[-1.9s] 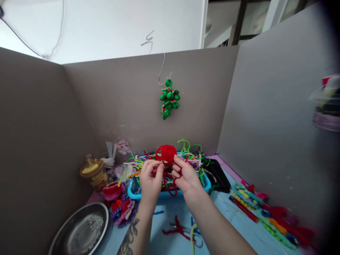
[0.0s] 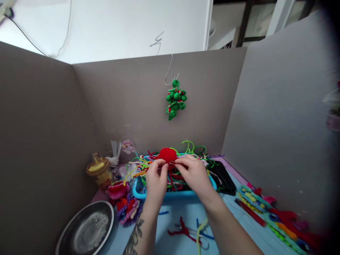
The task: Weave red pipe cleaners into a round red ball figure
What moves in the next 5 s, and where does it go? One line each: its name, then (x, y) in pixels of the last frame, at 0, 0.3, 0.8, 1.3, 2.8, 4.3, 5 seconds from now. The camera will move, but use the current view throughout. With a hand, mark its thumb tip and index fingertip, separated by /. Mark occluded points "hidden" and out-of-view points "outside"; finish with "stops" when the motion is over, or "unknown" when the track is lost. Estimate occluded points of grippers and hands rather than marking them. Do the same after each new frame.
left hand: (166, 165)/(166, 164) (165, 164)/(164, 159) (165, 165)/(165, 160) (166, 166)/(167, 162) (166, 168)/(168, 166) (166, 164)/(155, 156) (167, 167)/(161, 158)
right hand: (177, 164)/(172, 163) (175, 163)/(171, 163) (170, 163)/(168, 165) (169, 164)/(169, 164) (168, 163)/(169, 166) (170, 163)/(170, 161) (170, 165)/(170, 159)

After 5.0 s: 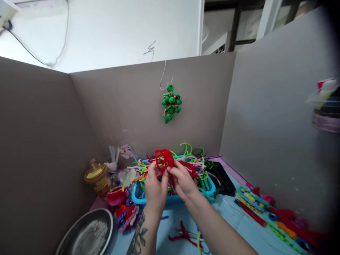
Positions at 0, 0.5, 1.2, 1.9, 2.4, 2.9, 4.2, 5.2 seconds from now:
red woven pipe cleaner ball: (164, 159) (166, 159) (166, 160) (165, 159) (162, 160) (159, 160) (158, 162) (158, 163)
left hand: (165, 171)/(158, 162) (163, 170)/(161, 166) (161, 170)/(159, 166) (162, 168)/(157, 164) (165, 167)/(150, 156) (164, 167)/(146, 155) (160, 166)/(145, 157) (158, 166)/(150, 157)
right hand: (168, 169)/(167, 163) (167, 170)/(166, 168) (164, 171)/(165, 170) (166, 168)/(168, 170) (168, 167)/(168, 171) (169, 167)/(166, 169) (167, 168)/(162, 164) (167, 167)/(165, 169)

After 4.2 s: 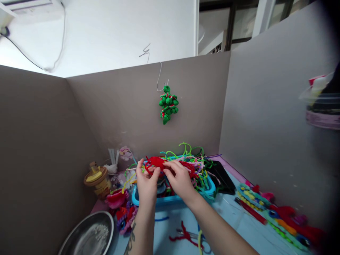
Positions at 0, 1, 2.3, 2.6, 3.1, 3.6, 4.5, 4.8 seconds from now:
red woven pipe cleaner ball: (156, 164) (157, 164) (150, 165) (147, 167) (117, 169) (145, 163) (161, 166) (161, 165)
left hand: (158, 167)/(143, 159) (156, 168)/(148, 158) (154, 170)/(151, 163) (147, 168)/(143, 162) (115, 168)/(107, 167) (144, 165)/(139, 161) (157, 168)/(153, 162) (159, 168)/(155, 160)
right hand: (166, 169)/(161, 165) (166, 168)/(164, 170) (167, 171)/(166, 174) (168, 173)/(167, 174) (180, 172)/(177, 174) (174, 170)/(172, 171) (170, 168)/(170, 169) (170, 166)/(171, 165)

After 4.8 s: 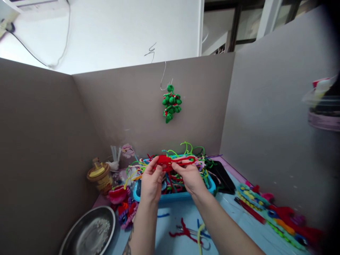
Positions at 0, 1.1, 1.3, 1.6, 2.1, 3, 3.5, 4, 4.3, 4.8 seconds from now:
red woven pipe cleaner ball: (164, 162) (163, 162) (155, 164) (162, 162) (165, 167) (164, 164) (165, 163) (163, 161) (163, 161) (165, 163)
left hand: (162, 165)/(158, 158) (166, 166)/(159, 157) (161, 167)/(157, 158) (169, 173)/(171, 162) (173, 173)/(172, 164) (168, 168)/(163, 159) stops
right hand: (172, 163)/(173, 163) (170, 166)/(172, 162) (170, 175)/(170, 154) (170, 170)/(166, 171) (187, 173)/(185, 172) (175, 164)/(171, 168) (171, 165)/(174, 167) (171, 164)/(173, 165) (171, 164)/(170, 166) (171, 168)/(173, 167)

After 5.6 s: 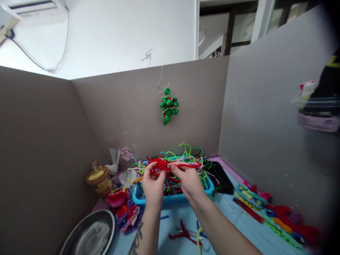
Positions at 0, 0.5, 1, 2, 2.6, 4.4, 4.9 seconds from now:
red woven pipe cleaner ball: (158, 166) (159, 166) (157, 165) (164, 164) (164, 162) hidden hidden
left hand: (165, 169)/(157, 163) (163, 169)/(155, 162) (159, 167)/(150, 162) (165, 168)/(152, 157) (163, 164)/(151, 152) unknown
right hand: (171, 165)/(170, 165) (176, 161)/(173, 162) (171, 163)/(169, 164) (173, 164)/(176, 163) (175, 162)/(178, 160) unknown

